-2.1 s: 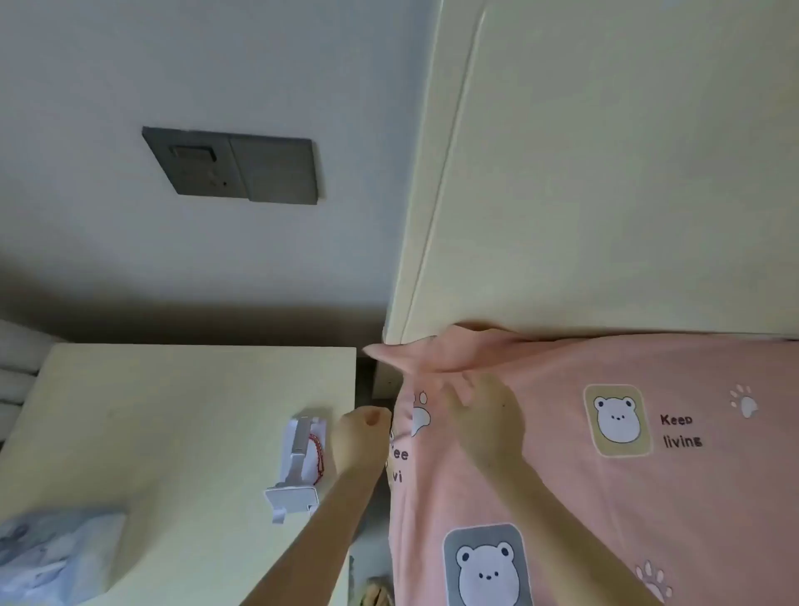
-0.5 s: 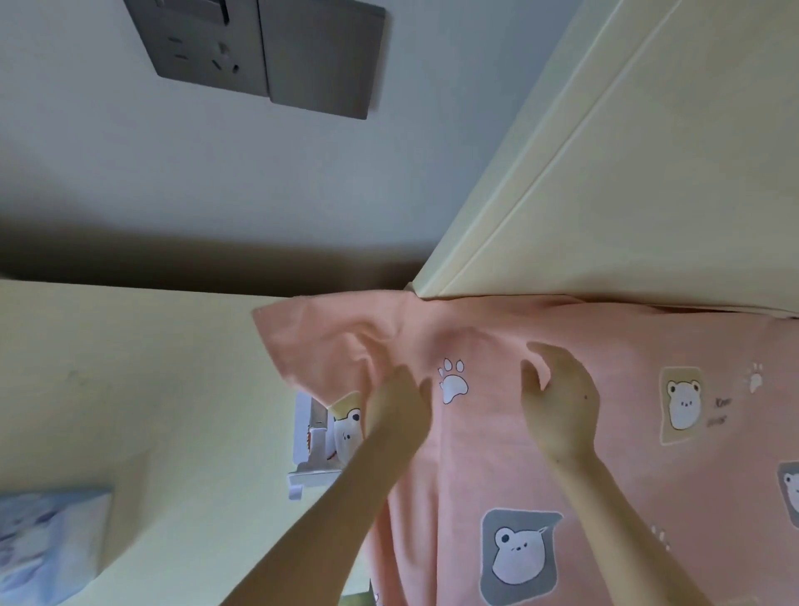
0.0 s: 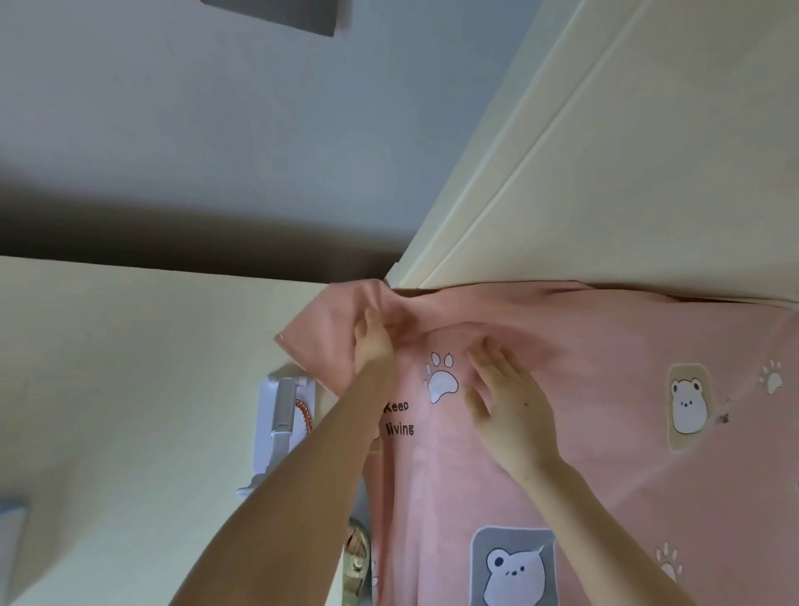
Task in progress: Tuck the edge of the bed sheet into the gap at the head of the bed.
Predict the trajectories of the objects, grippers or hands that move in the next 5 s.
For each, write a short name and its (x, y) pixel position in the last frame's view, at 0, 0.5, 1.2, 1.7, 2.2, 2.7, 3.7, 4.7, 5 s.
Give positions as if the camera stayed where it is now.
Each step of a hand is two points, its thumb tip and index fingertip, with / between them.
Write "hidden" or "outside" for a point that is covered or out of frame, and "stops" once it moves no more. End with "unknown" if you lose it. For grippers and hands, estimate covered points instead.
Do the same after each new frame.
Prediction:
pink bear-print bed sheet: (587, 437) (577, 433) (581, 447) (577, 437) (600, 506) (580, 512) (528, 404) (672, 417) (683, 416)
left hand: (371, 300)/(372, 308) (381, 295)/(390, 285) (410, 315)/(417, 313) (407, 285)/(413, 304) (445, 336)/(444, 366) (409, 327)/(409, 347) (409, 308)/(439, 306) (505, 298)/(556, 324) (537, 291)/(595, 321)
right hand: (468, 388)/(465, 364) (440, 384)/(443, 352) (500, 356)/(498, 336) (566, 305)/(554, 301) (570, 374)/(575, 368) (556, 394)/(548, 389) (473, 318)/(457, 298) (630, 278)/(633, 285) (626, 234)/(608, 245)

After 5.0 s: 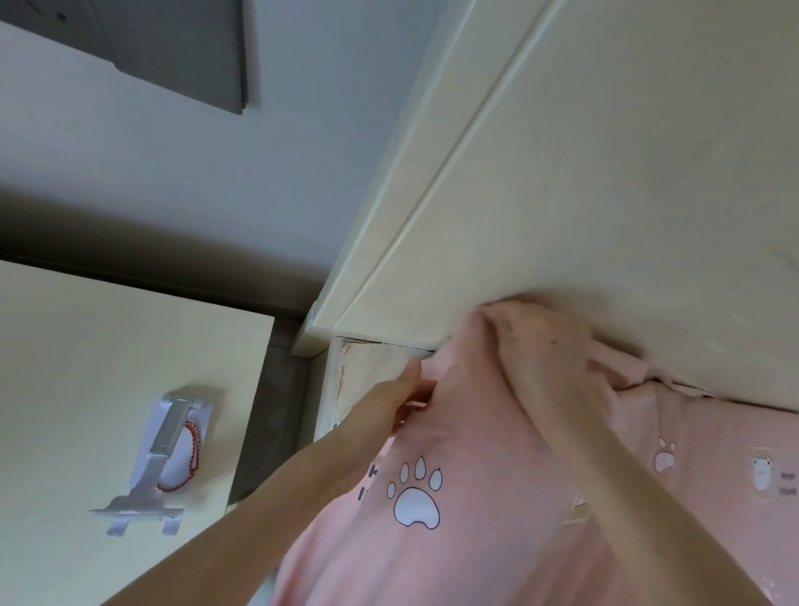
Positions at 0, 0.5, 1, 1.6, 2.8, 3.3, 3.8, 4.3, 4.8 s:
pink bear-print bed sheet: (512, 487) (530, 489) (535, 497) (518, 494) (530, 554) (454, 488) (469, 467) (501, 487) (489, 486)
left hand: (413, 355)/(461, 389) (417, 351)/(454, 392) (400, 340)/(446, 385) (415, 351)/(451, 381) (409, 467)/(443, 496) (327, 342)/(366, 360) (331, 329)/(364, 345) (354, 334)/(361, 343) (337, 342)/(339, 356)
right hand: (498, 315)/(489, 320) (553, 386)/(517, 374) (453, 328)/(447, 364) (480, 304)/(442, 322) unknown

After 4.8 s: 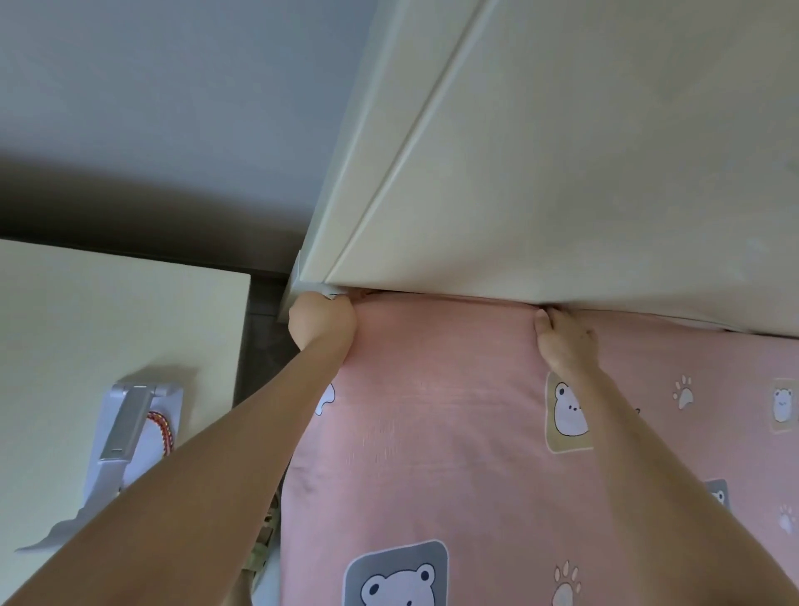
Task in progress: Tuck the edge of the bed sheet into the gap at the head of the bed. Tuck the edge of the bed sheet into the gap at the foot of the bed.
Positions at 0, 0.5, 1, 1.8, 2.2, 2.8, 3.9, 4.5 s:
pink bear-print bed sheet: (524, 450) (535, 456) (519, 519) (462, 550) (468, 543) (511, 586) hidden hidden
left hand: (333, 301)/(337, 317) (330, 292)/(336, 305) (300, 440)/(324, 451) (313, 473)/(335, 502) (294, 537)/(336, 551) (287, 546)/(309, 544) unknown
right hand: (545, 314)/(544, 316) (397, 308)/(390, 288) (360, 424)/(353, 396) (319, 466)/(335, 459) (321, 466)/(340, 460) (306, 519)/(313, 502) unknown

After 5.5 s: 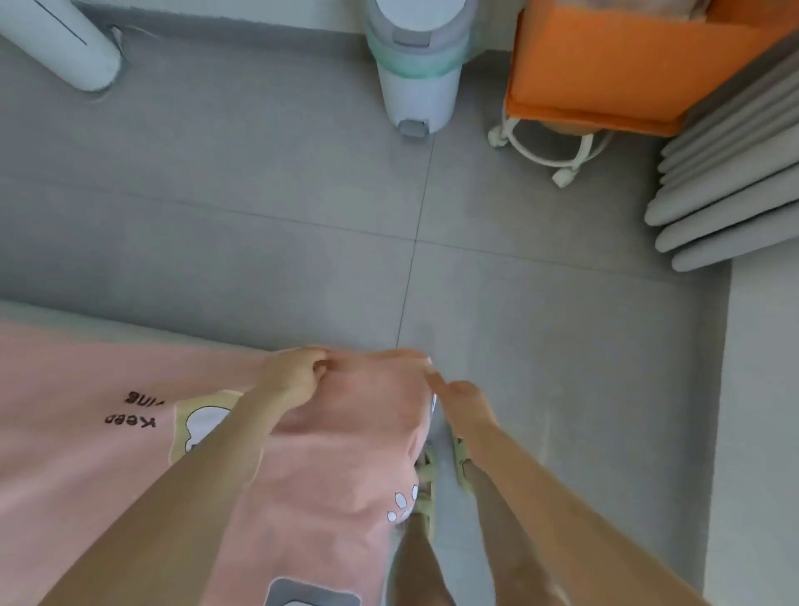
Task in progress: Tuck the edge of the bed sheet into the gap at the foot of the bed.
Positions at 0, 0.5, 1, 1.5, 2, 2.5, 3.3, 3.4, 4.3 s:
pink bear-print bed sheet: (250, 487) (264, 457) (264, 439) (293, 429) (335, 416) (295, 438) (297, 501) (288, 503) (298, 491)
left hand: (322, 362)/(331, 356) (359, 379)/(350, 328) (312, 339)/(298, 339) (310, 309)/(314, 308) (399, 364)/(393, 355) (343, 332)/(355, 315) (410, 360)/(406, 343) (415, 382)/(392, 374) (406, 376)/(405, 388)
right hand: (428, 370)/(446, 394) (436, 360)/(451, 379) (385, 381)/(393, 384) (513, 364)/(512, 370) (522, 359)/(513, 354) (413, 419)/(401, 408) (449, 498)/(439, 473) (464, 482)/(473, 465) (419, 430)/(422, 439)

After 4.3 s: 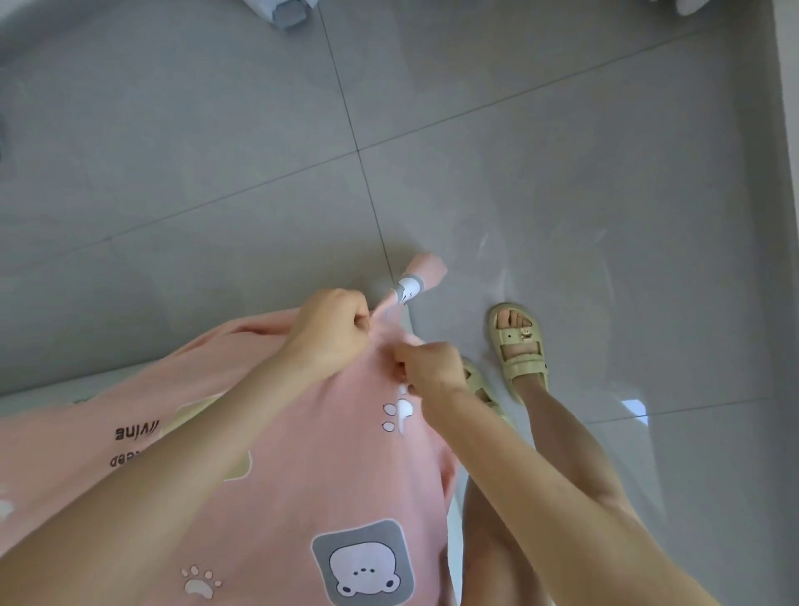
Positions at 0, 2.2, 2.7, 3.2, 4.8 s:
pink bear-print bed sheet: (275, 481) outside outside outside outside
left hand: (353, 313)/(358, 326) outside/(154, 543) outside outside (206, 488)/(233, 559)

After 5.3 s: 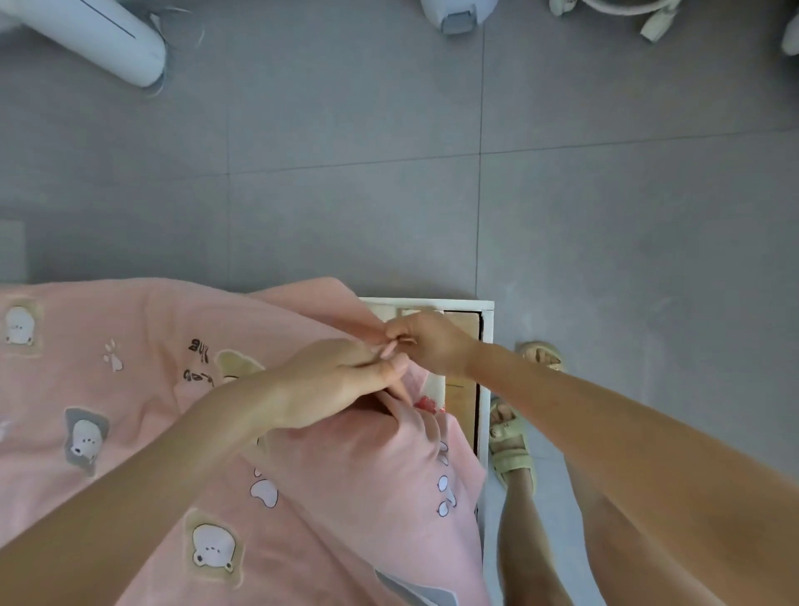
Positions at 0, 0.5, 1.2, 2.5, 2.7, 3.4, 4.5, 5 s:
pink bear-print bed sheet: (262, 462) (325, 434) (348, 429) (382, 431) (370, 457) (397, 510) (371, 522) (365, 557)
left hand: (382, 381)/(353, 405) (440, 292)/(431, 341) (449, 293)/(426, 350) (500, 313)/(487, 313) (507, 313)/(488, 304) (537, 447)/(503, 441) (499, 464)/(477, 453) (522, 481)/(513, 449)
right hand: (398, 347)/(399, 360) (443, 401)/(459, 416) (430, 380)/(439, 327) (522, 341)/(486, 362) (574, 409)/(535, 416) (501, 515)/(486, 487) (499, 590)/(465, 578) (513, 563)/(483, 603)

